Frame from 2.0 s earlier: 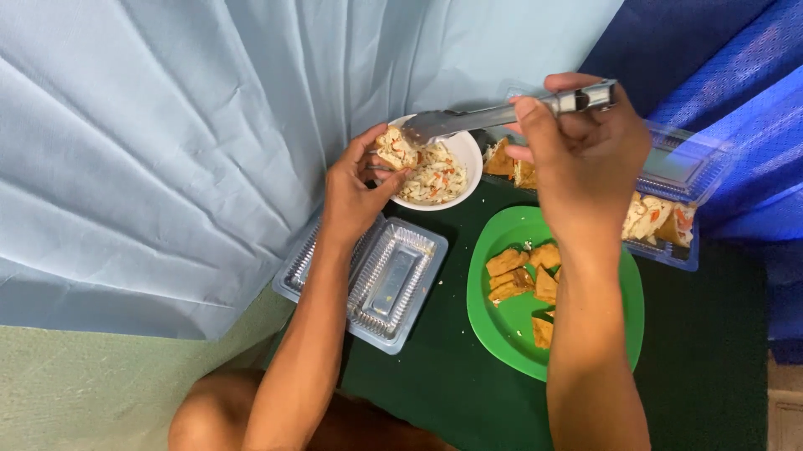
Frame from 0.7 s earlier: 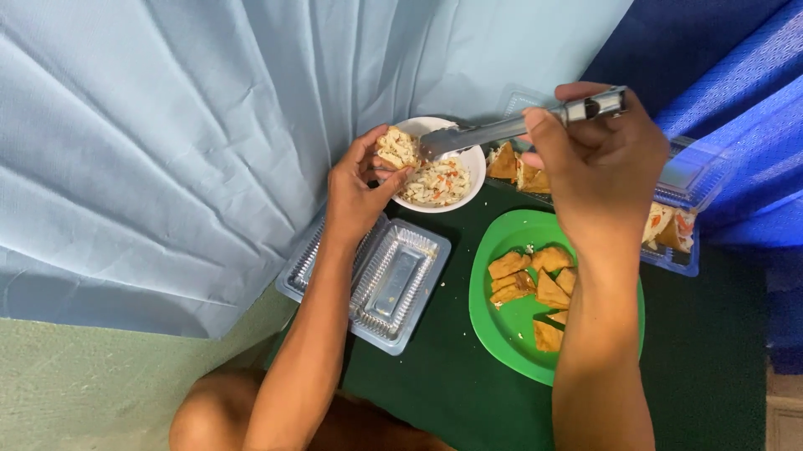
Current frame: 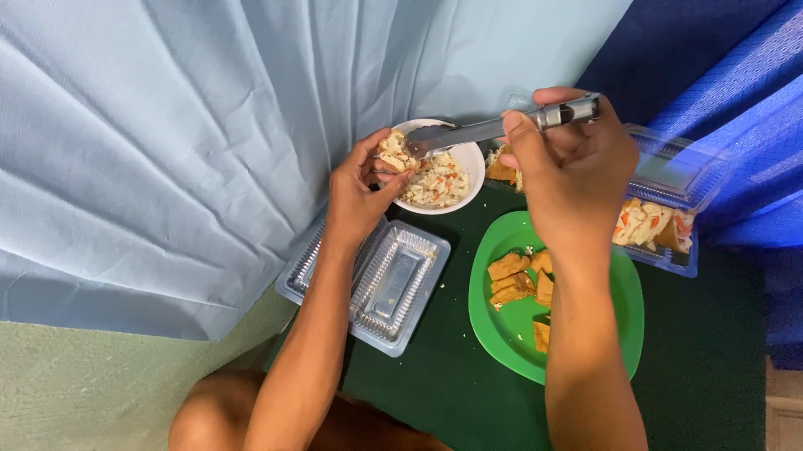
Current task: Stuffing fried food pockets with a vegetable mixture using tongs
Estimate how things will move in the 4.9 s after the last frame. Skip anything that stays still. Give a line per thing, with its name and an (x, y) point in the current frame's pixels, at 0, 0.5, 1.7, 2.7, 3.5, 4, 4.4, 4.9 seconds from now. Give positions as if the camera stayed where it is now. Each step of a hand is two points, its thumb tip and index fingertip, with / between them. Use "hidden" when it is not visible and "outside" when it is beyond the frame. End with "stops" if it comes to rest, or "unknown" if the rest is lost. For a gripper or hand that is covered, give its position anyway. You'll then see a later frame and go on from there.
metal tongs: (502, 128) (508, 125) (485, 134) (494, 130) (528, 127) (500, 145) (499, 146) (508, 146)
right hand: (514, 123)/(541, 102) (519, 118)/(547, 100) (495, 137)/(519, 108) (505, 123)/(530, 105) (536, 122)/(563, 104) (508, 139)/(525, 117) (503, 142)/(518, 126) (514, 141)/(530, 120)

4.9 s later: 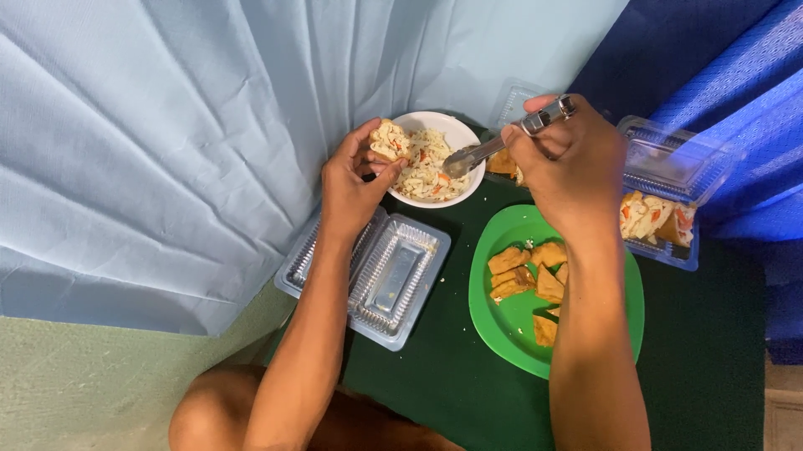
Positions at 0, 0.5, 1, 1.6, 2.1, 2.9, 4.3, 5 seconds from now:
metal tongs: (506, 138) (522, 126) (493, 119) (528, 116) (489, 134) (493, 136) (514, 127) (499, 133)
right hand: (511, 133)/(528, 112) (533, 118)/(553, 99) (511, 113)/(536, 89) (542, 108)/(567, 90) (485, 132)/(503, 114) (501, 128)/(530, 105) (521, 123)/(545, 105) (510, 126)/(532, 111)

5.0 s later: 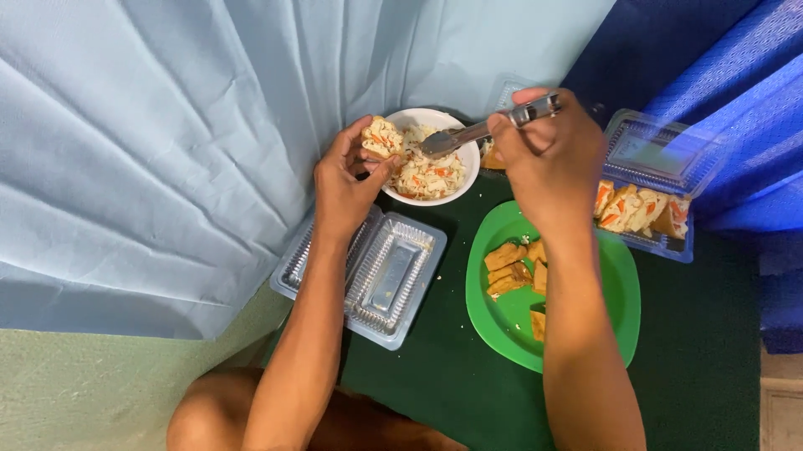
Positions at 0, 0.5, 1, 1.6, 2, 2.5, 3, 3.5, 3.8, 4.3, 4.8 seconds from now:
metal tongs: (489, 128) (500, 112) (489, 117) (490, 110) (504, 125) (500, 132) (512, 133) (519, 129) (507, 107) (481, 120) (473, 119)
right hand: (501, 120)/(522, 105) (518, 105)/(543, 82) (509, 108)/(532, 87) (506, 105)/(535, 85) (519, 116)/(542, 99) (507, 124)/(526, 104) (520, 126)/(542, 104) (529, 118)/(549, 99) (527, 98)/(555, 82) (495, 116)/(524, 93) (491, 111)/(515, 95)

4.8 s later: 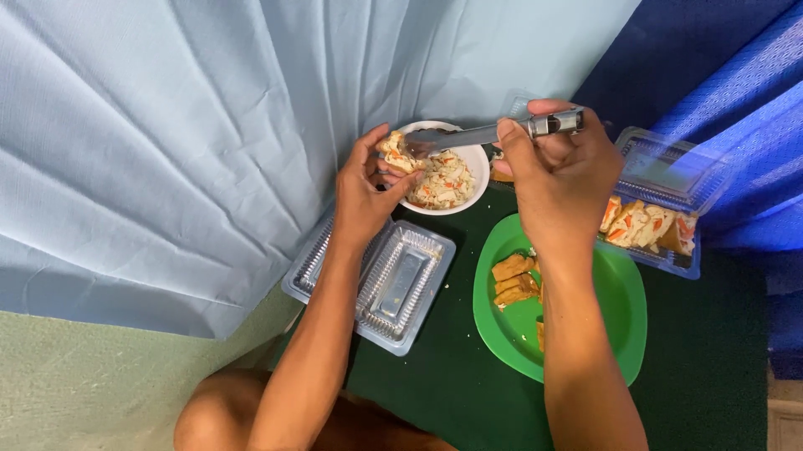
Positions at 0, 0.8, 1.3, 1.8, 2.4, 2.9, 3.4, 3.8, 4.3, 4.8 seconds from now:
metal tongs: (492, 133) (521, 130) (514, 133) (505, 132) (524, 126) (520, 129) (482, 150) (503, 144) (531, 137) (526, 138)
left hand: (418, 180)/(388, 128) (409, 177)/(402, 142) (409, 176)/(403, 143) (410, 178)/(405, 140) (408, 170)/(395, 138) (413, 170)/(397, 133) (401, 154)/(382, 130) (403, 155)/(385, 131) (408, 160)/(387, 137) (410, 164)/(396, 138)
right hand: (509, 126)/(533, 112) (544, 124)/(574, 95) (548, 121)/(564, 106) (548, 119)/(559, 106) (579, 110)/(588, 105) (569, 111)/(580, 107) (488, 145)/(515, 125) (503, 139)/(526, 121) (541, 129)/(568, 112) (536, 132)/(563, 112)

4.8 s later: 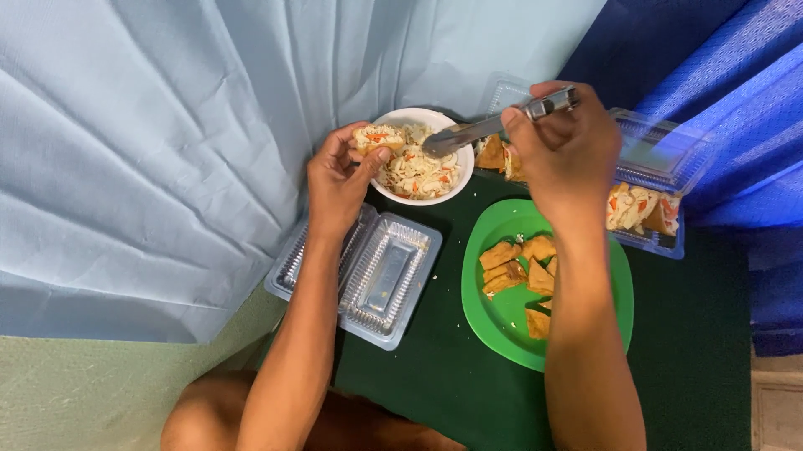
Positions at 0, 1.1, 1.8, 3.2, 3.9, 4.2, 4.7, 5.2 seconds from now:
metal tongs: (499, 121) (511, 119) (516, 109) (522, 126) (489, 114) (498, 110) (516, 121) (526, 119)
stuffed fried tofu pocket: (378, 140) (392, 150) (385, 144) stops
left hand: (386, 154)/(370, 127) (392, 171)/(375, 120) (383, 164)/(362, 120) (386, 157)/(357, 115) (387, 165)/(366, 120) (386, 165)/(363, 119) (385, 162)/(361, 117) (386, 159)/(356, 116)
right hand: (510, 115)/(535, 93) (536, 110)/(562, 81) (554, 94)/(579, 75) (541, 112)/(556, 99) (524, 97)/(546, 80) (536, 95)/(558, 77) (529, 115)/(553, 97) (542, 109)/(561, 95)

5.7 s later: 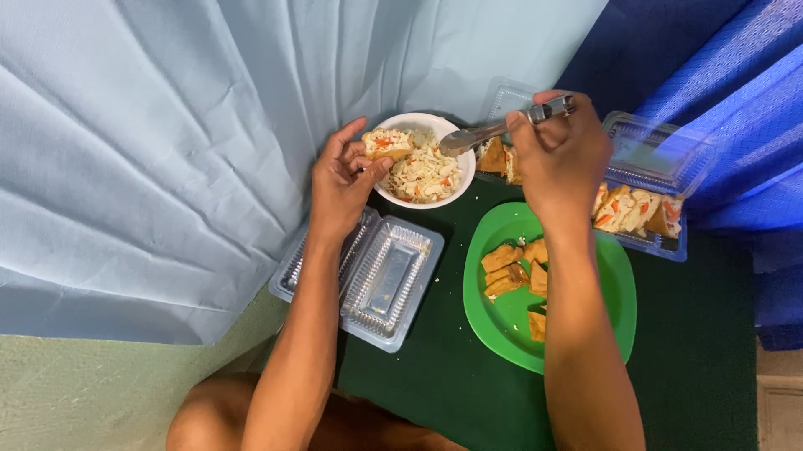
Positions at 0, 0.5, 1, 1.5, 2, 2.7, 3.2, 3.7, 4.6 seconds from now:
metal tongs: (506, 127) (512, 108) (496, 113) (502, 117) (497, 122) (520, 113) (490, 121) (500, 113) (533, 113)
left hand: (390, 160)/(360, 119) (389, 166)/(368, 121) (390, 166)/(367, 122) (389, 164)/(366, 122) (389, 165)/(366, 122) (391, 171)/(376, 123) (394, 173)/(382, 129) stops
right hand: (519, 118)/(540, 105) (563, 94)/(577, 82) (538, 100)/(555, 84) (522, 114)/(553, 86) (511, 126)/(546, 93) (544, 112)/(580, 77) (530, 109)/(546, 93) (547, 98)/(565, 78) (568, 100)/(598, 73)

